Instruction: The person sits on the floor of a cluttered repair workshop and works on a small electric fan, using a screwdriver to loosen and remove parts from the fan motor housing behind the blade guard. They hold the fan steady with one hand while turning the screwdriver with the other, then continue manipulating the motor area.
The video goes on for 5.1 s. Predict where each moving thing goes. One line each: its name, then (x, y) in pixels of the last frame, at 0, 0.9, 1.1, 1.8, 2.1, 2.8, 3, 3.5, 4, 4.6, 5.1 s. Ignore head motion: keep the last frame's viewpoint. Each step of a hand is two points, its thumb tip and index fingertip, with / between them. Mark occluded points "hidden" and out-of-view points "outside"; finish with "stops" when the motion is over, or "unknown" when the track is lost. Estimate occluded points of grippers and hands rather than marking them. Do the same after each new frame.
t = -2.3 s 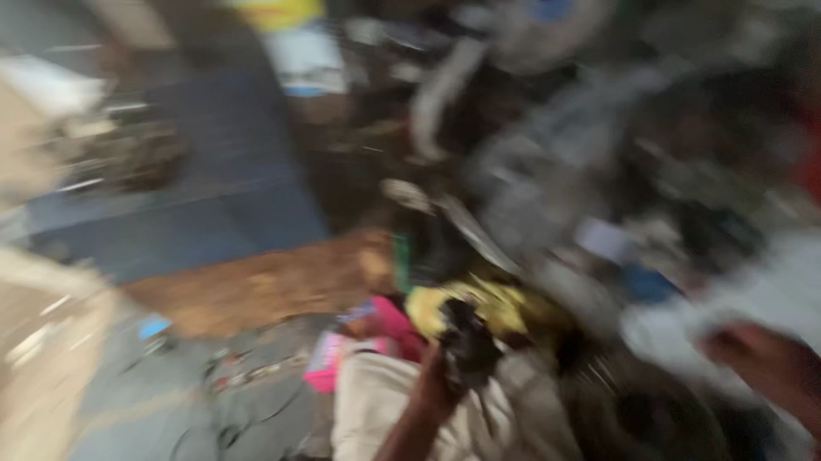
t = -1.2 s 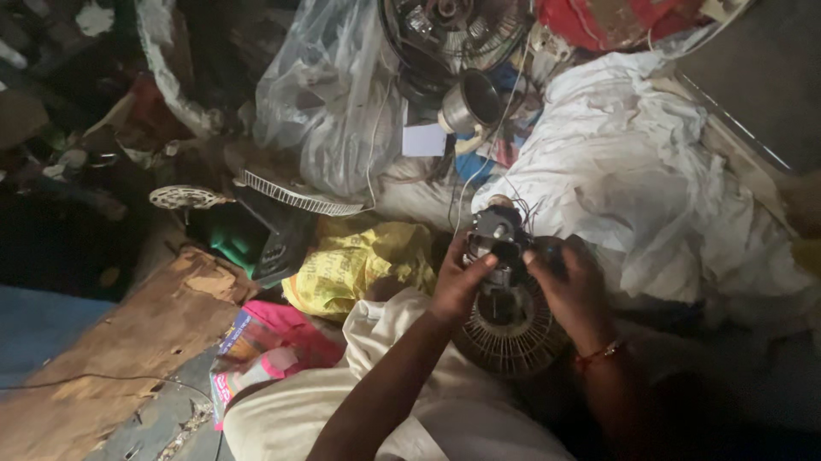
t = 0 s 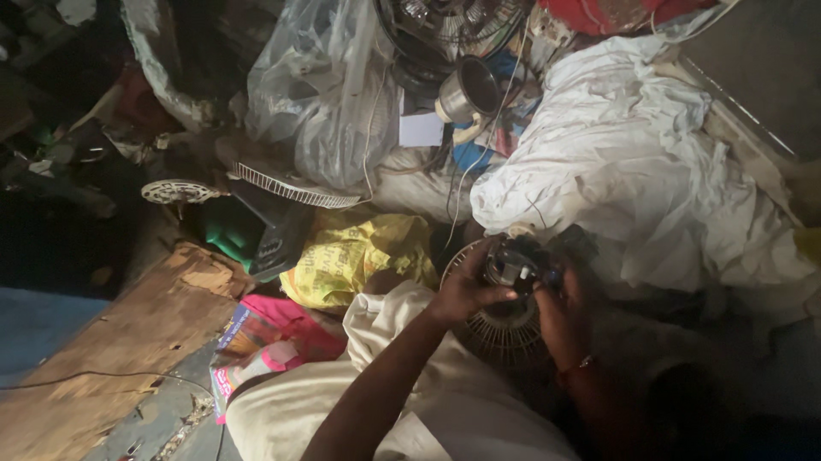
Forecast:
black fan motor: (516, 265) (524, 268) (531, 265) (471, 232) (450, 238) (499, 263) (512, 274) (517, 288) (518, 287) (526, 281) (512, 284)
blue-handled screwdriver: hidden hidden hidden hidden hidden (576, 269) (585, 269) (581, 284) hidden hidden (708, 228)
round metal motor end cover: hidden hidden hidden (505, 293) (511, 285) (518, 304) (518, 304) hidden hidden hidden (641, 247)
left hand: (513, 296)/(503, 238) (521, 307)/(513, 244) (526, 305)/(511, 242) (484, 256)/(455, 210) (464, 260)/(440, 214) (510, 288)/(487, 237) (519, 301)/(495, 248) (520, 318)/(501, 263) (513, 320)/(500, 266) (517, 309)/(505, 263) (514, 302)/(506, 260)
right hand: (538, 283)/(547, 260) (548, 281)/(555, 256) (551, 279)/(551, 260) (519, 295)/(521, 281) (504, 303)/(506, 295) (564, 275)/(573, 266) (568, 267)/(574, 261) (566, 280)/(577, 274) (568, 272)/(586, 273) (593, 250)/(610, 248) (689, 235)/(694, 218)

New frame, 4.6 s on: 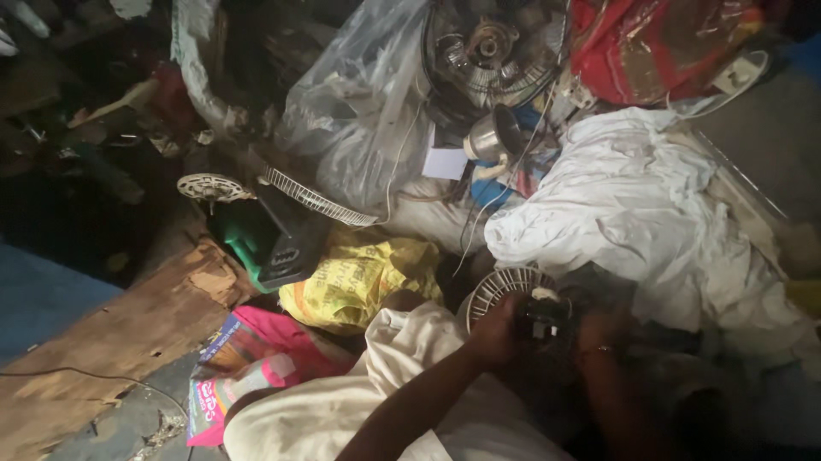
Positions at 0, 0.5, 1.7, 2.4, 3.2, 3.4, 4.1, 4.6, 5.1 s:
blue-handled screwdriver: hidden (721, 280) hidden hidden (768, 377) (813, 329) (600, 285) (589, 297) (572, 288)
left hand: (535, 342)/(526, 297) (533, 335)/(529, 294) (485, 334)/(480, 307) (483, 333)/(475, 298) (484, 330)/(474, 299) (480, 329)/(477, 309) (485, 324)/(480, 306) (489, 329)/(476, 297) (535, 334)/(531, 297)
right hand: (600, 296)/(615, 296) (705, 284)/(708, 270) (737, 408)/(747, 401) (725, 402)/(737, 404) (756, 378)/(775, 379) (791, 332)/(793, 331) (578, 287)/(585, 289) (586, 300)/(580, 299) (571, 298)/(567, 289)

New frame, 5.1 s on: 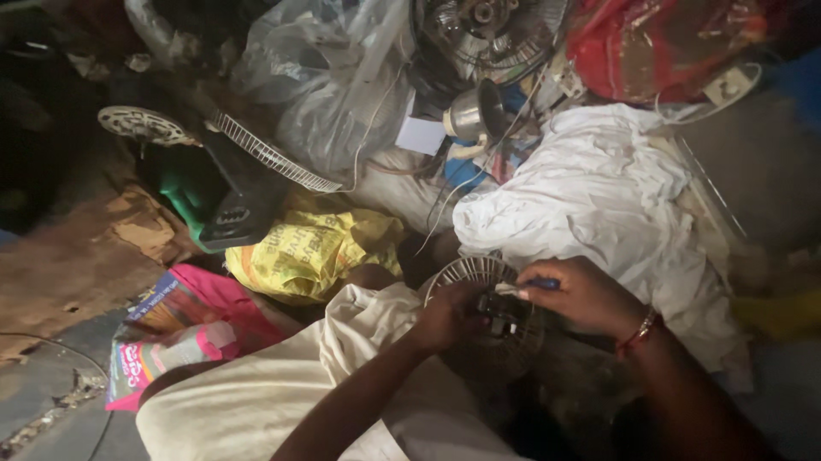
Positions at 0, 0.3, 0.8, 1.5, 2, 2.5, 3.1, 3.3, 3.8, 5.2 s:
blue-handled screwdriver: (529, 286) (526, 281) (527, 282) (526, 284) (525, 283) (520, 284) (521, 279) (521, 278) (510, 291) (504, 284)
right hand: (527, 296)/(523, 286) (524, 287)/(519, 285) (528, 288)/(523, 283) (525, 292)/(520, 287) (525, 290)/(520, 286) (525, 298)/(512, 285) (525, 287)/(541, 284) (522, 287)/(537, 282) (520, 298)/(526, 287) (515, 291)/(522, 284)

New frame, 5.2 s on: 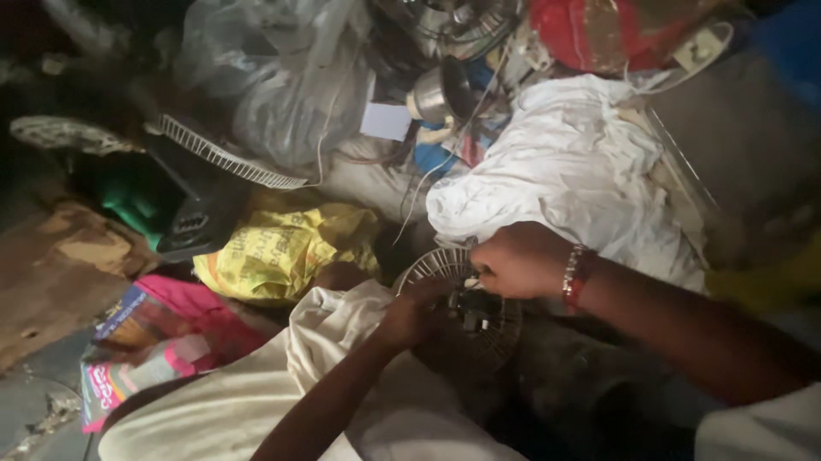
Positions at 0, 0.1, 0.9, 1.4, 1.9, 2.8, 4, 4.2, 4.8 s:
black fan motor: (475, 309) (473, 309) (462, 303) (461, 301) (469, 299) (487, 303) (487, 298) (484, 295) (484, 291)
blue-handled screwdriver: (475, 274) (472, 275) hidden hidden (473, 255) (510, 276) (488, 267) stops
right hand: (486, 281)/(493, 272) (481, 280)/(490, 272) (469, 274)/(472, 266) (469, 272)/(474, 265) (481, 266)/(485, 256) (511, 285)/(516, 268) (490, 275)/(501, 266) (497, 277)/(500, 262) (496, 270)/(502, 265)

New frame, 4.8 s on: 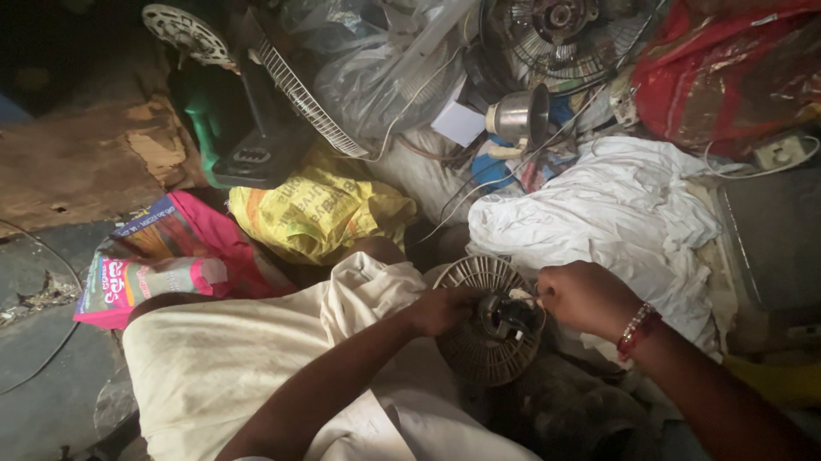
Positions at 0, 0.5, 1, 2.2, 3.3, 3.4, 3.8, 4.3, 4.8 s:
black fan motor: (513, 316) (512, 317) (512, 319) (511, 318) (513, 324) (515, 324) (515, 327) (517, 334) (517, 338)
left hand: (466, 315)/(485, 293) (469, 317)/(487, 295) (468, 320)/(487, 297) (465, 322)/(487, 295) (476, 332)/(490, 299) (481, 333)/(490, 299) (498, 355)/(489, 298) (496, 354)/(493, 302) (489, 350)/(498, 299)
right hand: (542, 301)/(548, 298) (541, 287)/(539, 280) (535, 287)/(535, 282) (536, 288)/(535, 283) (533, 296)/(539, 292) (533, 300)/(537, 294) (533, 303)/(535, 295) (535, 308)/(534, 300) (547, 317)/(552, 309)

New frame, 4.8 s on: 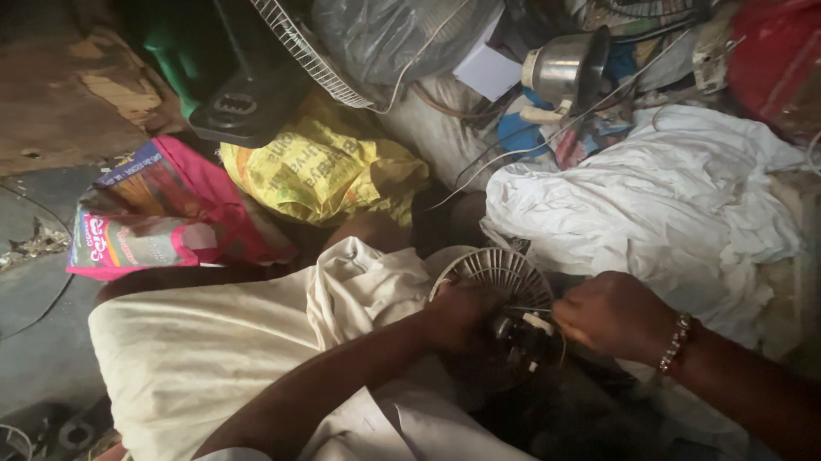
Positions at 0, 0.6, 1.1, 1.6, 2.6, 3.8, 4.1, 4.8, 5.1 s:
blue-handled screwdriver: (549, 310) (537, 306) (552, 298) (558, 297) (556, 315) (541, 295) (550, 297) (550, 301) (546, 304)
right hand: (565, 325)/(573, 317) (548, 319)/(547, 304) (551, 305)/(557, 289) (556, 304)/(564, 303) (556, 323)/(564, 313) (549, 310)/(544, 289) (549, 301)/(549, 288) (550, 313)/(570, 315) (546, 314)/(562, 315)

